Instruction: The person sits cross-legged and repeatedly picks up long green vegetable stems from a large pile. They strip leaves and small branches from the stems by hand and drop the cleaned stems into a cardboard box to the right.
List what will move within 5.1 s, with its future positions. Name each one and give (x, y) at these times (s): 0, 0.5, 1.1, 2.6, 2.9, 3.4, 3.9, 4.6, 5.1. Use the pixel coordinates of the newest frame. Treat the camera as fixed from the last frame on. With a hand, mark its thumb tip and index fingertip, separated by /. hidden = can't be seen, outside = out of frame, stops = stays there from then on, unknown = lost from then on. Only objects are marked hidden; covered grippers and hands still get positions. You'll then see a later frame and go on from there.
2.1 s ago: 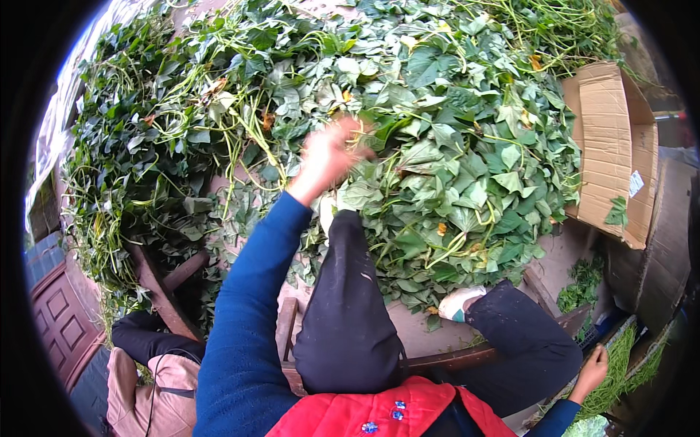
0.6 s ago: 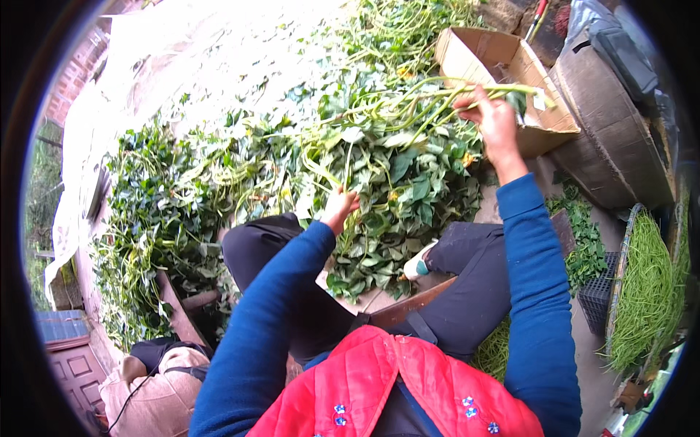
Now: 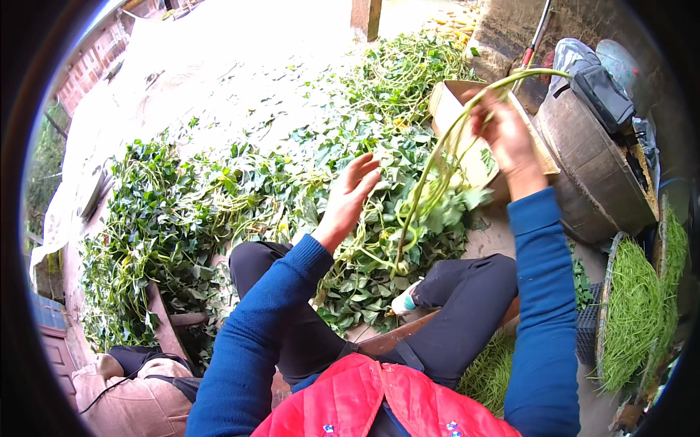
long green vine with leafy tip: (443, 140) (349, 163) (363, 177) (312, 179) (317, 174) (330, 171) (291, 175) (351, 168) (375, 160)
left hand: (378, 177)/(372, 153) (346, 99)/(355, 106) (358, 129)/(364, 134) (273, 114)/(281, 124) (278, 112)/(288, 123) (324, 145)/(326, 146) (266, 128)/(269, 128) (355, 153)/(360, 154) (375, 133)/(388, 137)
right hand: (490, 90)/(470, 98) (414, 164)/(407, 154) (377, 197)/(376, 199) (435, 175)/(433, 176) (387, 196)/(386, 191) (422, 154)/(417, 159) (456, 187)/(453, 191) (403, 150)/(401, 145) (385, 168)/(384, 169)

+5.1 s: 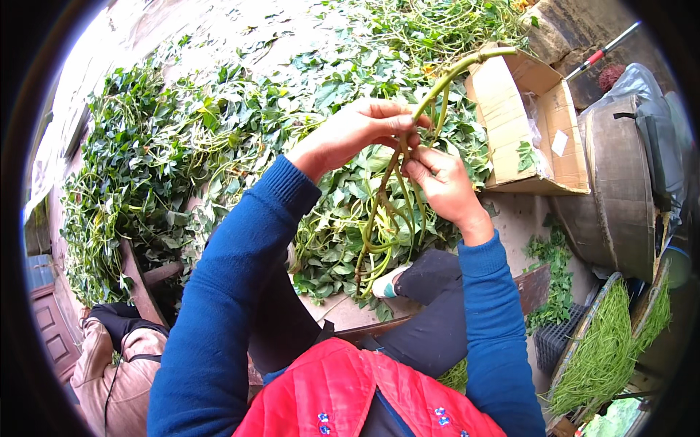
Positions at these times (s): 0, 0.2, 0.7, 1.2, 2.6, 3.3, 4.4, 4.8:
long green vine with leafy tip: (398, 151) (392, 148) (394, 150) (402, 157) (358, 160) (452, 169) (395, 160) (399, 167)
bunch of green leaf stalks: hidden (437, 184) (424, 179) (440, 151) (450, 168) (482, 149) (463, 187) (497, 160)
left hand: (411, 115)/(426, 120) (407, 115)/(412, 116) (397, 97)/(405, 95) (414, 130)/(403, 135) (365, 100)/(371, 126) (422, 190)/(423, 169) (396, 141)/(398, 129) (402, 147)/(404, 130)
right hand: (410, 163)/(408, 162) (417, 161)/(414, 172) (411, 173)/(415, 170) (439, 157)/(435, 151) (423, 176)/(420, 162) (456, 138)/(450, 144) (455, 192)/(450, 178) (471, 164)/(467, 162)

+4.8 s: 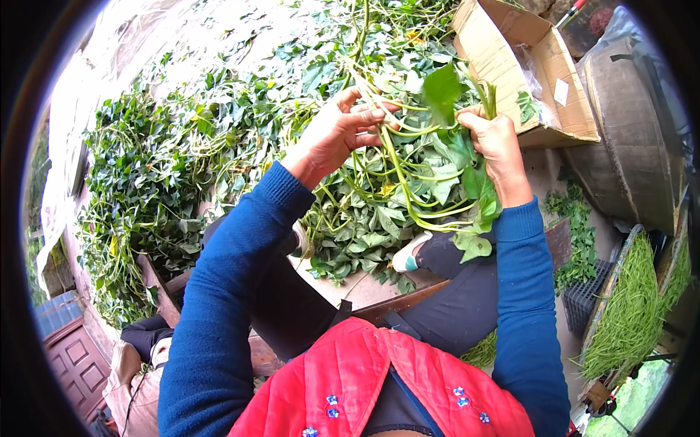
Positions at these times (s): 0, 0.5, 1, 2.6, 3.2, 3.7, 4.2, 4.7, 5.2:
long green vine with leafy tip: (383, 131) (390, 127) (390, 120) (357, 125) (352, 120) (364, 127) (365, 127) (367, 122) (375, 127)
bunch of green leaf stalks: (489, 109) (499, 100) (429, 126) (449, 147) (463, 136) (484, 108) (476, 102) (452, 150) (455, 125)
left hand: (380, 110)/(382, 94) (394, 138)/(402, 110) (397, 139)/(405, 102) (337, 89)/(352, 88) (340, 92)/(347, 92) (362, 103)/(367, 110) (362, 102)/(375, 111) (363, 112)/(352, 71) (379, 119)/(375, 76)
right hand: (461, 118)/(457, 116) (479, 99)/(481, 105) (414, 130)/(411, 117) (422, 158)/(423, 152) (441, 145)/(440, 146) (463, 106)/(468, 97) (471, 105)/(468, 101) (427, 171)/(421, 165) (440, 132)/(439, 135)

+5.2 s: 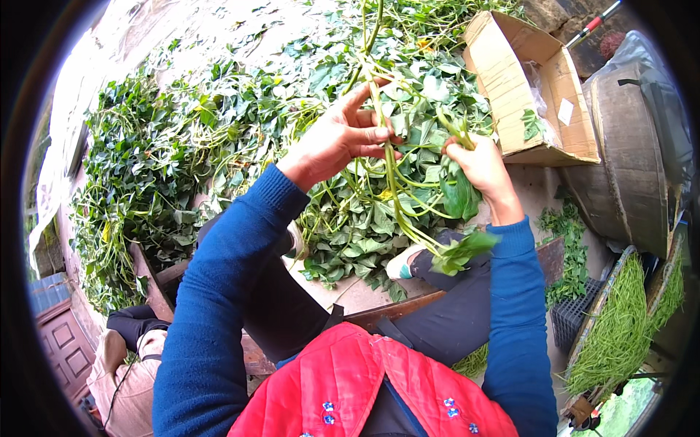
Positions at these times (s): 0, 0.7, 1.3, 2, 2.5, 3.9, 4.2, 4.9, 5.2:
long green vine with leafy tip: (385, 137) (387, 129) (413, 154) (355, 133) (377, 140) (397, 171) (379, 165) (368, 153) (374, 148)
bunch of green leaf stalks: (463, 140) (406, 160) (453, 159) (437, 176) (488, 129) (425, 154) (468, 133) (461, 172) (496, 130)
left hand: (391, 129)/(389, 85) (401, 129)/(390, 105) (419, 156)/(422, 149) (351, 92)/(362, 84) (364, 112)/(365, 99) (400, 158)/(399, 155) (393, 147)/(383, 154) (367, 115)/(369, 122) (377, 121)/(384, 125)
right hand: (447, 145)/(446, 148) (391, 168)/(404, 166) (439, 170)/(440, 171) (422, 192)/(419, 189) (469, 137)/(462, 144) (398, 169)/(398, 170) (454, 136)/(456, 133) (465, 175)/(451, 159) (477, 134)/(476, 133)

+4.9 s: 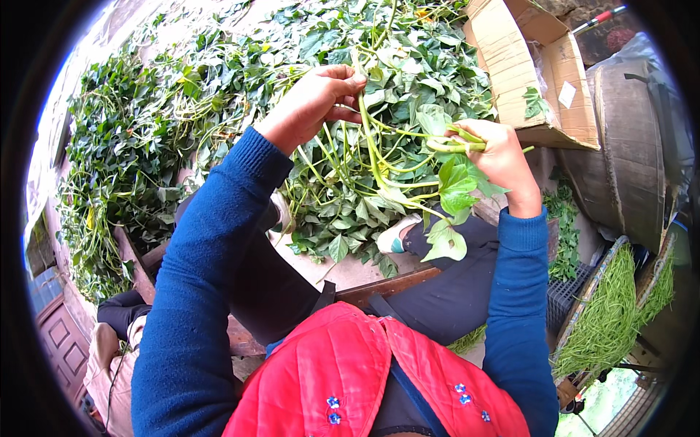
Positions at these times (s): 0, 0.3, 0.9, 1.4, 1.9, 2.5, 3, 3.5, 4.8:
long green vine with leafy tip: (364, 118) (372, 113) (382, 126) (367, 116) (377, 112) (377, 118) (382, 141) (370, 171) (434, 228)
bunch of green leaf stalks: (465, 144) (504, 104) (410, 127) (458, 164) (464, 137) (484, 104) (509, 140) hidden hidden
left hand: (365, 77)/(366, 85) (376, 84)/(383, 89) (392, 107)/(395, 114) (374, 88)/(370, 98) (375, 86)/(371, 63) (385, 107)/(367, 75) (389, 155)/(385, 115) (376, 178)/(377, 134) (470, 304)/(461, 298)
right hand: (469, 148)/(455, 130) (483, 105)/(481, 105) (409, 145)/(405, 132) (452, 165)/(431, 139) (462, 142)/(458, 128) (461, 104)/(460, 96) (511, 139)/(503, 122) (557, 291)/(562, 287) (348, 146)/(353, 132)

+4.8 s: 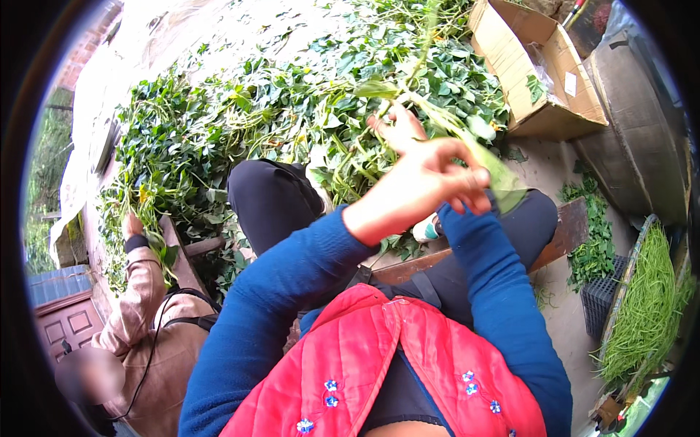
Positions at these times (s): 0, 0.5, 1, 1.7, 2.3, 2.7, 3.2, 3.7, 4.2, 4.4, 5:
green vine with arching stalks and yellow leaf: hidden (417, 139) (357, 128) (259, 81) (268, 73) (256, 48) (272, 43) (278, 58) (273, 64) (256, 64) (245, 77)
left hand: (485, 177)/(479, 184) (349, 136)/(345, 131) (372, 130)/(364, 132) (254, 11)/(275, 21) outside/(283, 7) outside (262, 3)/(277, 11) (265, 15)/(277, 28) (261, 22)/(274, 31) (242, 27)/(257, 32) (217, 41)/(232, 40)
right hand: (379, 115)/(382, 111) (405, 154)/(416, 153) (378, 147)/(373, 135) (452, 139)/(444, 137) (484, 120)/(474, 119) (435, 136)/(433, 117) (456, 113)/(455, 110) (420, 121)/(425, 117) (438, 118)/(434, 111) (455, 129)/(454, 122) (477, 137)/(469, 138)

